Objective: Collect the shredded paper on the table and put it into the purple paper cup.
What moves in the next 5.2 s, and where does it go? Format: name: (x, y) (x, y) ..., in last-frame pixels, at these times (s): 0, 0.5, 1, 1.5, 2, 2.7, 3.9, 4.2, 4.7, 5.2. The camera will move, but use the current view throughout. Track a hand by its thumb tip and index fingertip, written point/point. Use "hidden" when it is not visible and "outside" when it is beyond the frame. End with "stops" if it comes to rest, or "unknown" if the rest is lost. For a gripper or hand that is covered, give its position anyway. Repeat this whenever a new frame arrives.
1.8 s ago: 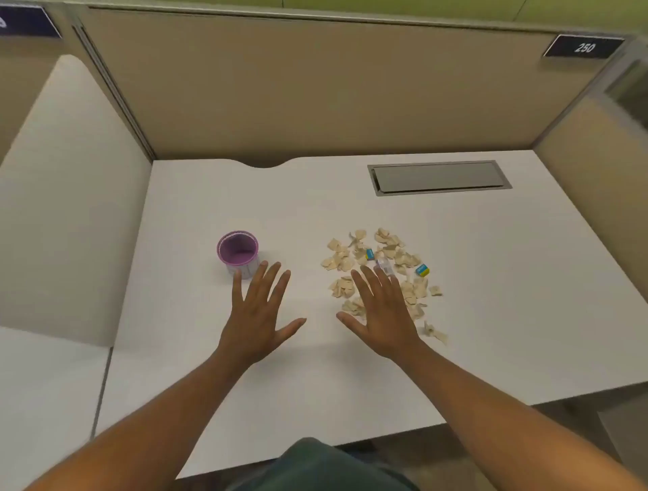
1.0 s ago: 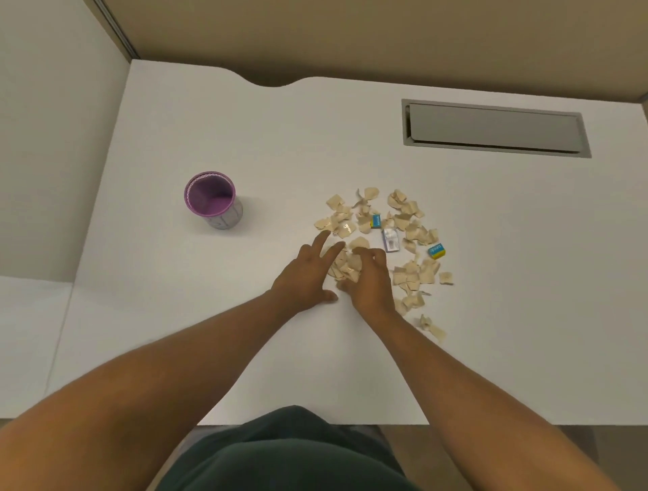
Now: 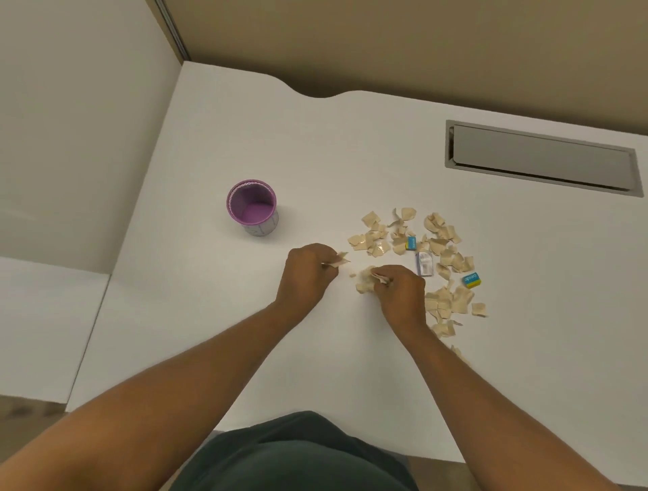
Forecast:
bunch of beige paper scraps: (360, 275) (263, 196) (254, 211) (254, 211) (254, 211) (254, 211) hidden hidden hidden hidden
bunch of beige paper scraps: (379, 235) (379, 235) (379, 235) (375, 236) (387, 235) (385, 244) (269, 194) (247, 208) stops
bunch of beige paper scraps: (446, 243) (446, 243) (446, 243) (446, 243) (446, 243) (446, 243) (446, 243) (446, 243) (438, 237) (430, 232)
left hand: (328, 268)/(336, 260) (245, 208)/(248, 211) (229, 204)/(224, 183) (316, 267)/(317, 252) (374, 266)/(384, 218) (355, 254)/(363, 249) (251, 209)/(251, 194) (223, 209)/(223, 198) (258, 240)/(265, 234) (323, 337)/(318, 264)
right hand: (381, 282)/(376, 270) (265, 197)/(258, 193) (257, 206)/(255, 172) (385, 235)/(390, 224) (381, 251)/(392, 219) (411, 240)/(401, 234) (267, 183)/(265, 173) (249, 206)/(243, 198) (326, 182)/(318, 178) (408, 231)/(433, 218)

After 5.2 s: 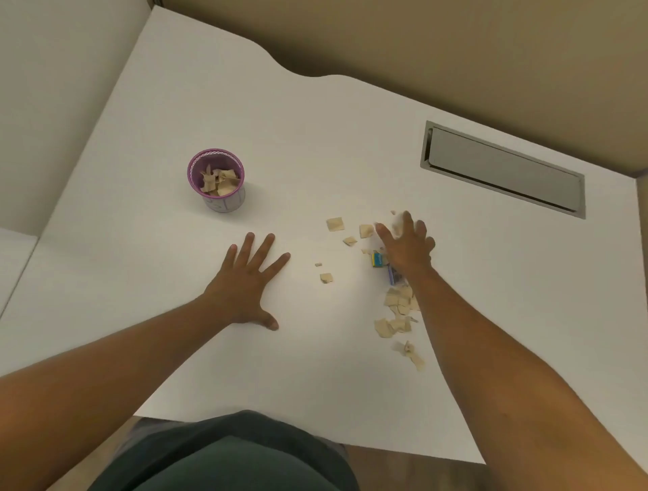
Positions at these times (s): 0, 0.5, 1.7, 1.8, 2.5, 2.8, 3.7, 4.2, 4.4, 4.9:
bunch of beige paper scraps: (400, 229) (341, 229) (215, 177) (212, 182) hidden hidden hidden hidden hidden hidden
bunch of beige paper scraps: (401, 300) (401, 300) hidden hidden (406, 300) (394, 288) (377, 290) (260, 176) (217, 166) (220, 174)
right hand: (379, 225)/(404, 216) (335, 244)/(333, 225) (216, 182)/(208, 172) (211, 172)/(206, 155) (394, 300)/(426, 287) (366, 294)/(387, 271) (391, 297)/(383, 286) (268, 182)/(256, 177) (225, 169)/(220, 167) (231, 151)/(229, 129)

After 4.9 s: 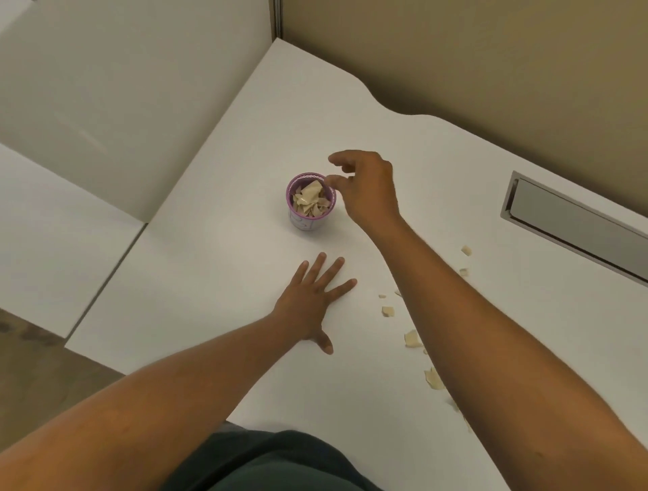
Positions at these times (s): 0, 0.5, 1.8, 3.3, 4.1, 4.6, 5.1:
bunch of beige paper scraps: hidden (411, 287) (420, 318) (314, 194) stops
bunch of beige paper scraps: (432, 377) (432, 377) (432, 377) hidden (443, 374) (433, 354) (417, 343)
left hand: (333, 348)/(352, 273) (394, 319)/(408, 267) (394, 301)/(400, 301) (296, 200)/(306, 195) (396, 351)/(407, 301) (413, 363)/(416, 312) (403, 332)/(401, 333)
right hand: (331, 178)/(333, 158) (462, 273)/(468, 258) (447, 332)/(440, 324) (330, 199)/(323, 197) (431, 398)/(465, 371) (419, 375)/(459, 347) (436, 356)/(428, 341)

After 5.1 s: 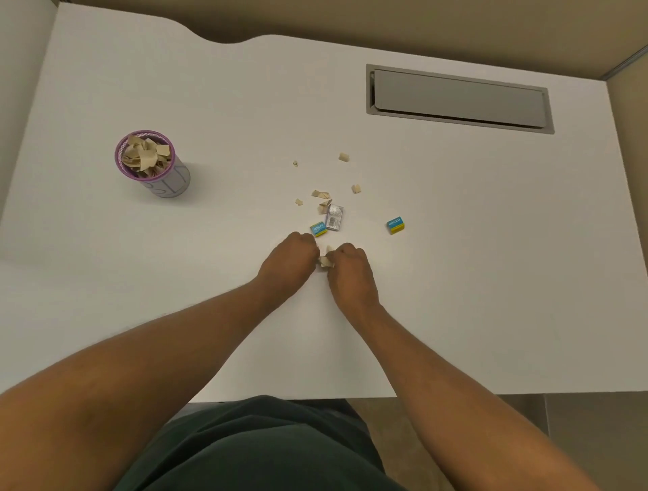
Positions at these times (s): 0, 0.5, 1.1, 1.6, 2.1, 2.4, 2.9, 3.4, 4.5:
bunch of beige paper scraps: (325, 260) (298, 237) (137, 139) (142, 148) (146, 151) (150, 158) stops
left hand: (304, 254)/(308, 258) (263, 223)/(262, 222) (133, 144)/(127, 135) (113, 156)/(116, 138) (125, 160)/(136, 164) (128, 157)/(139, 151) (125, 154)/(130, 158) (131, 152)/(136, 151) (320, 267)/(324, 255)
right hand: (341, 263)/(333, 254) (296, 242)/(293, 243) (137, 140)/(145, 151) (151, 154)/(146, 131) (167, 162)/(165, 170) (160, 151)/(150, 153) (145, 150)/(154, 165) (156, 150)/(135, 143) (349, 234)/(340, 219)

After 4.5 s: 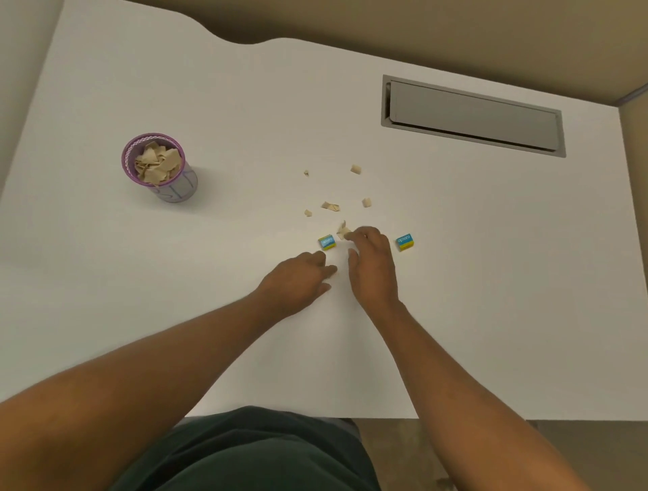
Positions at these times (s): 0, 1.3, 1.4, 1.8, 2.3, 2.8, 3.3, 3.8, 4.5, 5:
left hand: (327, 283)/(331, 269) (319, 209)/(328, 206) (318, 208)/(326, 201) (314, 193)/(316, 175) (296, 189)/(302, 186) (262, 189)/(267, 183) (147, 149)/(150, 141) (125, 153)/(132, 143) (280, 311)/(276, 234) (274, 322)/(274, 233)
right hand: (359, 250)/(350, 234) (368, 179)/(356, 175) (364, 170)/(352, 167) (359, 187)/(350, 187) (338, 222)/(326, 214) (335, 214)/(327, 216) (173, 145)/(158, 141) (176, 127)/(165, 122) (338, 280)/(339, 268) (334, 263)/(330, 249)

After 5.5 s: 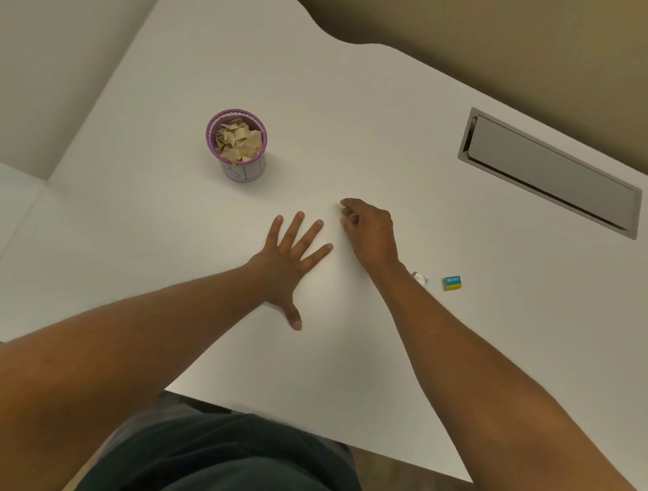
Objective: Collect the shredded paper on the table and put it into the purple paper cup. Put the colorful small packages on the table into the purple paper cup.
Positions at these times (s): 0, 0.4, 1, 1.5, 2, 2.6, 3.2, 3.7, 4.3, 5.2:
small blue and yellow package: (374, 262) (374, 262) (374, 262) (374, 262) (374, 262) (339, 223) (286, 163) (252, 149) (217, 135) (217, 135)
small silver and blue package: (419, 278) (419, 278) (419, 278) (419, 278) (419, 278) (410, 280) (357, 221) (254, 129) (235, 136) (236, 143)
left hand: (305, 326)/(327, 236) (307, 328)/(329, 236) (303, 321)/(322, 238) (302, 322)/(322, 239) (301, 324)/(324, 235) (372, 263)/(380, 261) (280, 161)/(283, 154) (227, 134)/(225, 133) (207, 130)/(212, 112) (291, 261)/(304, 240)
right hand: (349, 218)/(345, 202) (318, 177)/(322, 160) (226, 156)/(231, 161) (235, 135)/(235, 148) (434, 290)/(438, 274) (399, 286)/(405, 271) (359, 221)/(362, 208) (264, 135)/(262, 121) (237, 129)/(242, 123) (440, 279)/(446, 274)

